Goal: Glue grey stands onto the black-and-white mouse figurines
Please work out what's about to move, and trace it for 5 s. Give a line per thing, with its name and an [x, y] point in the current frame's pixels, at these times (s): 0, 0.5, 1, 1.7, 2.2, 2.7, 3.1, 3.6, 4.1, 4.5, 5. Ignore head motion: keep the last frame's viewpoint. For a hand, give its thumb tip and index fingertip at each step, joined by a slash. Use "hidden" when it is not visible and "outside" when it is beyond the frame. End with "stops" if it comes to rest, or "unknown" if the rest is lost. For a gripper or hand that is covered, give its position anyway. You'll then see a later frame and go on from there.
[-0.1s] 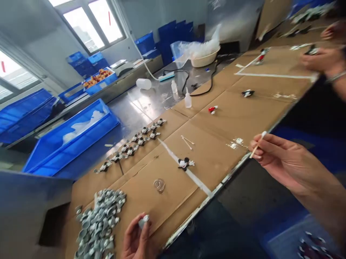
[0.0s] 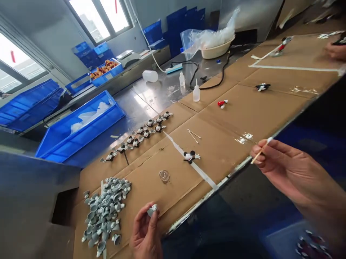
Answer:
grey stand: [152, 210] [152, 212] [154, 212] [148, 197] [149, 195] [149, 196] [152, 197] [150, 196] [150, 197] [151, 195] [154, 190]
wooden cotton swab: [261, 151] [190, 185] [178, 186] [170, 174] [166, 173] stops
left hand: [154, 213]/[146, 209] [153, 215]/[149, 209] [158, 215]/[149, 209] [149, 199]/[144, 194] [152, 197]/[145, 193] [153, 197]/[146, 195] [153, 198]/[147, 195] [153, 196]/[146, 193] [153, 196]/[146, 193] [154, 196]/[147, 194] [157, 192]/[151, 189]
right hand: [259, 146]/[260, 145] [192, 184]/[191, 183] [180, 183]/[182, 182] [170, 173]/[171, 172] [167, 171]/[166, 173] [163, 172]/[162, 174] [166, 172]/[163, 174] [164, 171]/[164, 173] [162, 172]/[162, 173] [163, 172]/[163, 173] [163, 170]/[166, 170]

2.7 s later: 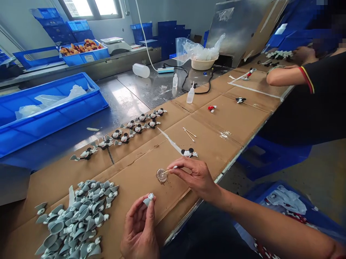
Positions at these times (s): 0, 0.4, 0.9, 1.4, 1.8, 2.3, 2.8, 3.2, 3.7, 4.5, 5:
grey stand: [149, 199] [150, 200] [150, 200] [150, 200] [150, 198] [154, 192] stops
wooden cotton swab: [170, 170] [170, 171] [171, 169] [169, 168] [169, 169] [171, 168] [168, 179] [166, 180] [165, 181] [165, 171] [165, 169]
left hand: [154, 201]/[143, 198] [153, 202]/[143, 199] [154, 199]/[143, 197] [155, 199]/[144, 196] [155, 199]/[144, 197] [158, 194]/[150, 191] [155, 194]/[149, 190] stops
right hand: [170, 169]/[169, 171] [172, 169]/[170, 171] [171, 168]/[170, 170] [168, 169]/[166, 170] [168, 169]/[167, 171] [171, 166]/[172, 167] [168, 178]/[168, 178] [164, 180]/[165, 180] [164, 182]/[165, 182] [165, 172]/[165, 173] [165, 169]/[165, 171]

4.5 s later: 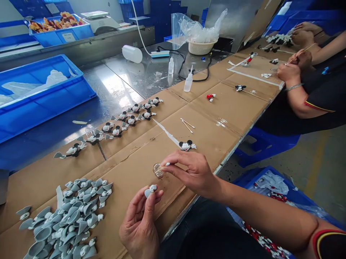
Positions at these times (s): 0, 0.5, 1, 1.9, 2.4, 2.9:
wooden cotton swab: [163, 167] [163, 165] [163, 180] [162, 181] [164, 167] [166, 170]
right hand: [162, 168]/[163, 169] [163, 164]/[163, 167] [163, 180]/[164, 183] [161, 181]/[161, 183] [164, 168]/[164, 170] [167, 170]/[167, 172]

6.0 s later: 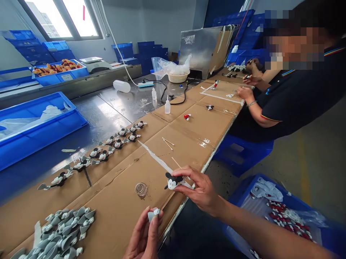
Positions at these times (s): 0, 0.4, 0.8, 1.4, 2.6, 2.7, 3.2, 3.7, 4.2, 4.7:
black-and-white mouse figurine: [174, 181] [168, 208] [164, 216] [163, 219] [164, 222] [164, 221] [167, 225] [169, 235] [172, 236] [171, 237]
grey stand: hidden [149, 223] [146, 233] [148, 236] [152, 239] [152, 237] [152, 245] [159, 254] [166, 256] [165, 256]
wooden cotton swab: [178, 165] [171, 186] [168, 192] [166, 197] [169, 202] [170, 199] [172, 204] [183, 217] [186, 218] [180, 216]
right hand: [174, 186]/[173, 176] [171, 216]/[167, 205] [169, 220]/[164, 212] [168, 222]/[164, 213] [170, 222]/[168, 221] [172, 221]/[168, 219] [175, 225]/[171, 224] [183, 232]/[180, 238] [185, 234]/[186, 241] [182, 237]/[183, 239]

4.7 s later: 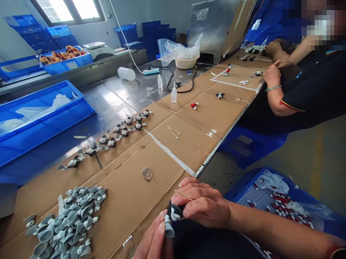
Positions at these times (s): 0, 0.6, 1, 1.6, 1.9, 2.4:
black-and-white mouse figurine: [175, 212] [166, 208] [168, 209] [155, 204] [102, 173] [95, 158]
grey stand: [169, 227] [150, 221] [153, 220] [140, 219] [86, 187] [78, 163]
wooden cotton swab: [184, 196] [183, 179] [176, 185] [169, 172] [186, 155] [182, 149]
left hand: [162, 221]/[164, 226] [157, 216]/[145, 218] [157, 217]/[147, 214] [145, 215]/[131, 213] [93, 186]/[80, 185] [82, 159]/[83, 159]
right hand: [186, 213]/[186, 215] [179, 226]/[181, 200] [175, 216]/[177, 209] [171, 217]/[166, 192] [183, 182]/[180, 168] [177, 166]/[175, 157]

